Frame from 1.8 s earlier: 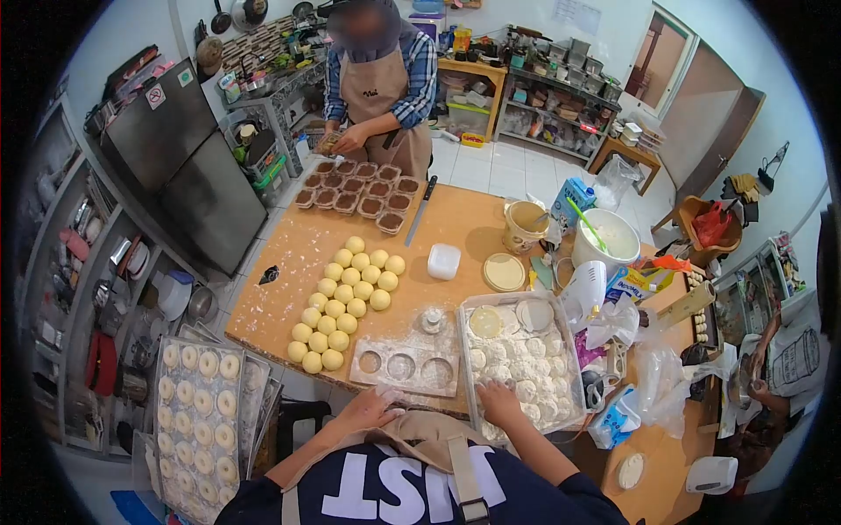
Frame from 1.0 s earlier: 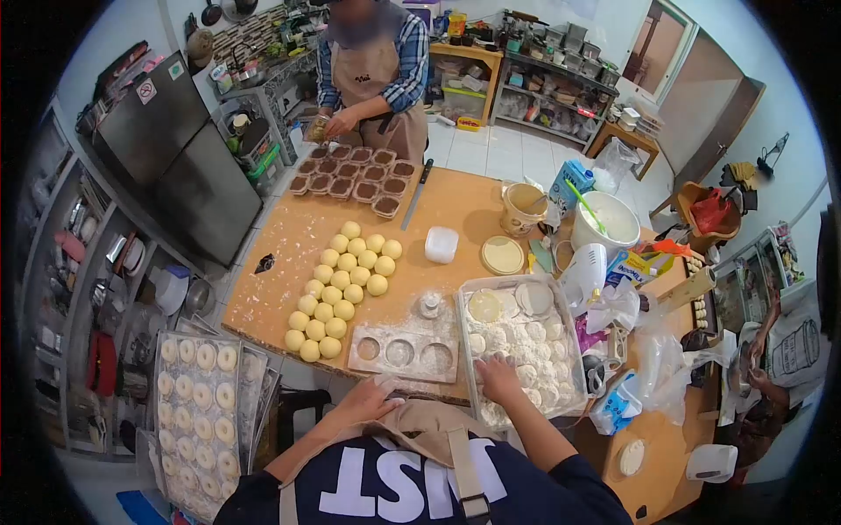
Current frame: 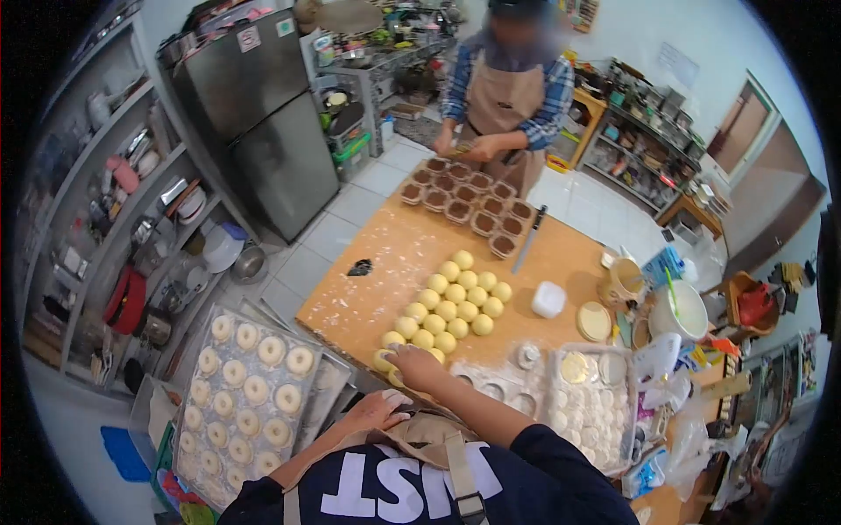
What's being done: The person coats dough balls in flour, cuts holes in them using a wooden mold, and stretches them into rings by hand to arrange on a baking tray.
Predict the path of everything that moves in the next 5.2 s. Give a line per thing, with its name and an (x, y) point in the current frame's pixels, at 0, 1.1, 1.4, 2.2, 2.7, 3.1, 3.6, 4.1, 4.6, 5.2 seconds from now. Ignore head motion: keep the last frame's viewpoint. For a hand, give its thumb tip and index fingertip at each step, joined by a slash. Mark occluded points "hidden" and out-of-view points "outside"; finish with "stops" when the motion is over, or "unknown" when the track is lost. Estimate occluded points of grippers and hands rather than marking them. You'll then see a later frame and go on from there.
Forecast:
yellow dough ball: (384, 360) (443, 350) (565, 410) (561, 436) (561, 436) (561, 436) (561, 437) (562, 438) (552, 433) (554, 436)
left hand: (408, 417)/(408, 402) (389, 404)/(394, 390) (443, 420)/(450, 405) (499, 460)/(504, 443) (511, 462)/(516, 446) (507, 460)/(512, 446) stops
right hand: (397, 373)/(386, 356) (441, 363)/(447, 335) (561, 418)/(571, 401) (572, 454)/(568, 440) (539, 471)/(538, 463) (569, 445)/(570, 436) (561, 447)/(557, 432) (566, 451)/(565, 435) (546, 459)/(544, 456) (559, 449)/(557, 434)

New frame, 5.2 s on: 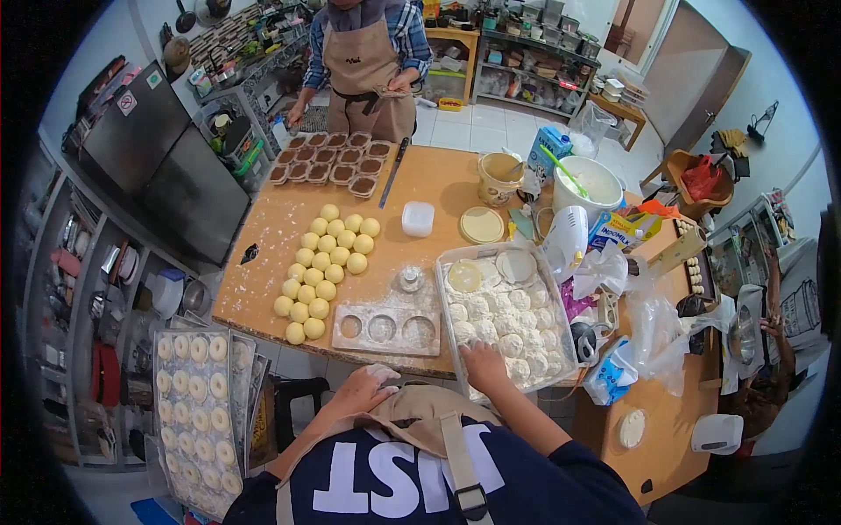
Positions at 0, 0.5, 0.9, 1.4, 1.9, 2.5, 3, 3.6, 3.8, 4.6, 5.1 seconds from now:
yellow dough ball: (282, 306) (282, 306) (282, 306) (282, 306) (282, 306) (284, 303) (270, 284) (461, 335) (477, 370) (474, 378) (474, 378)
left hand: (394, 393)/(397, 376) (391, 394)/(393, 379) (390, 395)/(391, 379) (378, 388)/(380, 373) (314, 360)/(314, 348) (260, 358)/(261, 347) (265, 357)/(267, 346) (334, 354)/(338, 341) (368, 366)/(373, 352) (392, 385)/(394, 374) (396, 386)/(398, 373)
right hand: (474, 366)/(465, 351) (479, 364)/(470, 349) (474, 364)/(472, 347) (481, 352)/(470, 338) (354, 305)/(344, 284) (279, 311)/(275, 306) (257, 303)/(250, 288) (453, 344)/(466, 321) (481, 381)/(481, 362) (519, 394)/(518, 394) (499, 391)/(488, 385)

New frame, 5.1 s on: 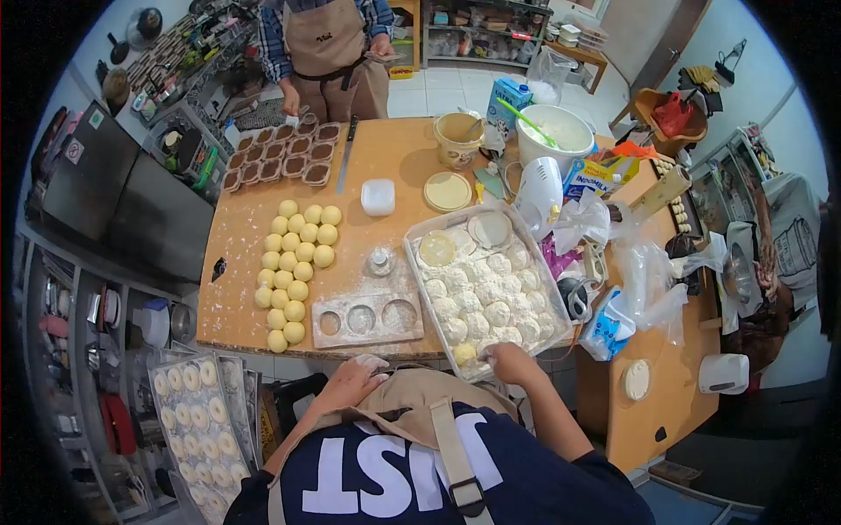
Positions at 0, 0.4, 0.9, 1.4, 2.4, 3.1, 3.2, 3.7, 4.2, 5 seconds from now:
flour-coated dough piece: (519, 259) (519, 259) (519, 259) (519, 259) (519, 259) hidden hidden hidden (492, 257) (363, 322)
left hand: (384, 380)/(384, 366) (391, 381)/(390, 365) (387, 378)/(386, 361) (393, 374)/(390, 359) (393, 377)/(392, 363) (397, 374)/(392, 357) (401, 373)/(397, 356) (369, 385)/(361, 372) (340, 401)/(333, 388) (322, 353)/(322, 313)
right hand: (493, 366)/(479, 360) (479, 377)/(473, 372) (477, 373)/(467, 366) (476, 359)/(465, 352) (467, 365)/(457, 354) (520, 263)/(519, 249) (521, 266)/(520, 252) (529, 265)/(520, 248) (479, 238)/(475, 228) (377, 266)/(370, 253)

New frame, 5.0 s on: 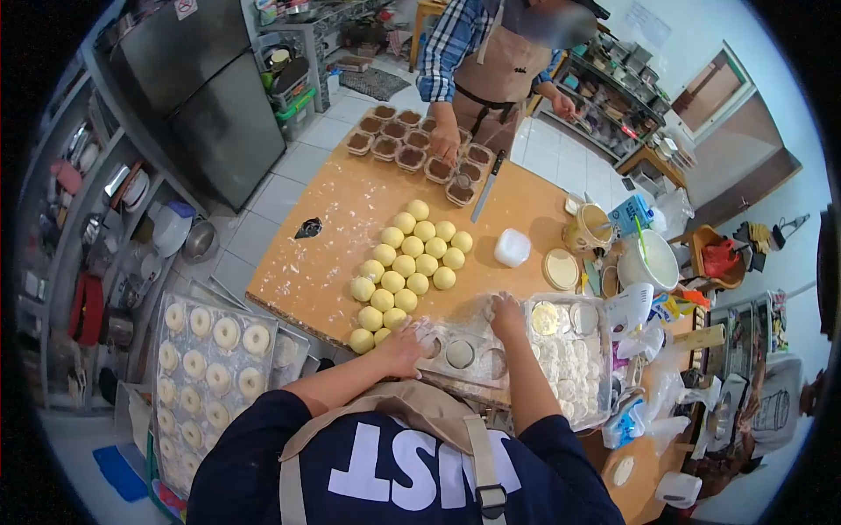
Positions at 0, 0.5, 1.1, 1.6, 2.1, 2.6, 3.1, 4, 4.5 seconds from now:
small floury donut cutter: (494, 310) (456, 349) stops
right hand: (497, 313)/(494, 299) (470, 356)/(462, 345) (467, 360)/(462, 351) (472, 356)/(466, 348) (466, 361)/(461, 350) (480, 357)/(474, 348) (466, 360)/(461, 353) stops

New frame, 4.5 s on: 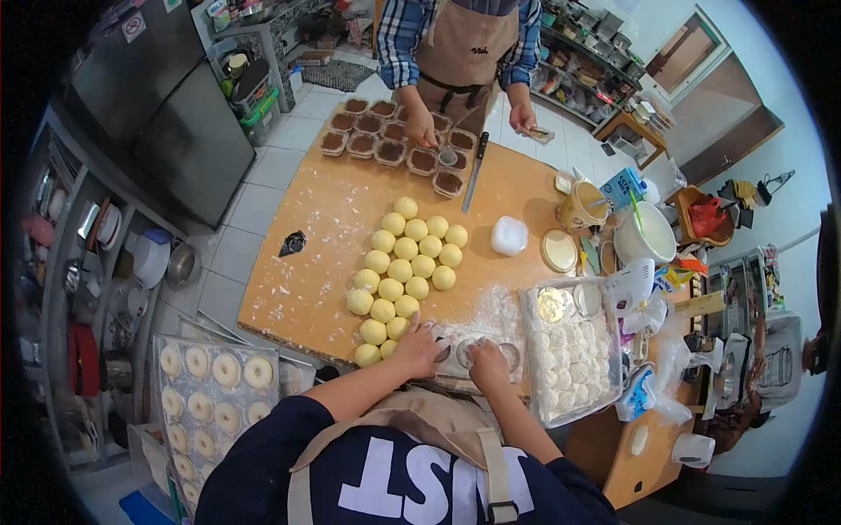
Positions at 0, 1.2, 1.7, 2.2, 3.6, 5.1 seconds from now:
flour-coated dough piece: (465, 354) (465, 354) (465, 354) (465, 354) (465, 354) (519, 341)
three-hole wooden mold: (468, 356) (468, 355) (467, 356) (466, 355) (449, 303) (475, 356)
small floury donut cutter: (472, 350) (476, 351) (470, 351) (494, 303) stops
left hand: (432, 374)/(452, 336) (433, 376)/(452, 337) (434, 375)/(452, 337) (433, 376)/(452, 337) (423, 362)/(414, 305) (479, 368)/(481, 324)
right hand: (478, 360)/(473, 356) (485, 358)/(479, 351) (478, 360)/(472, 355) (495, 348)/(490, 334) (523, 355)/(524, 341) (522, 346)/(526, 329)

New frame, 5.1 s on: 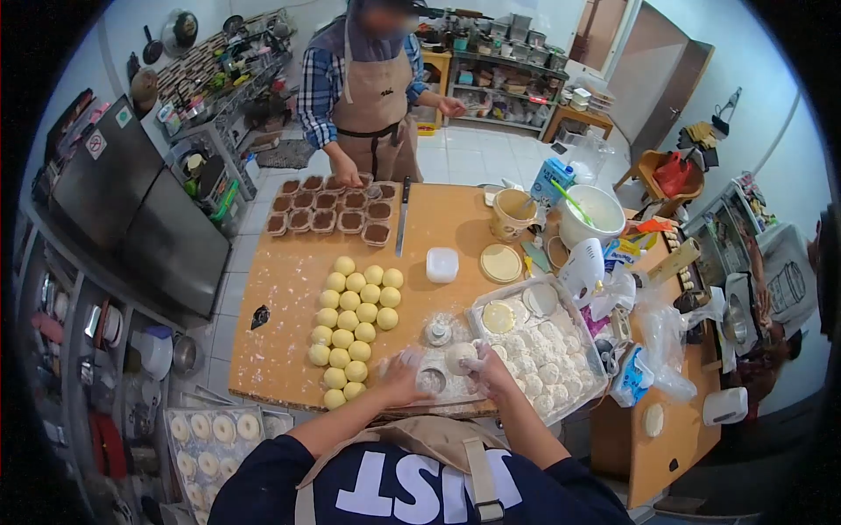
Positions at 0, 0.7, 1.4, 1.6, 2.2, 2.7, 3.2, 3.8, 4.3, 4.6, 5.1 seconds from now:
flour-coated dough piece: (461, 358) (458, 324) (477, 343) (478, 338) (339, 410) outside outside outside outside outside outside
left hand: (430, 391)/(422, 351) (458, 334)/(445, 314) (454, 332)/(463, 319) (445, 334)/(463, 321) (300, 416)/(320, 385) outside outside outside outside outside outside
right hand: (459, 361)/(463, 345) (464, 332)/(479, 312) (475, 335)/(495, 298) (470, 338)/(492, 298) (331, 410)/(313, 374) outside outside outside outside outside outside

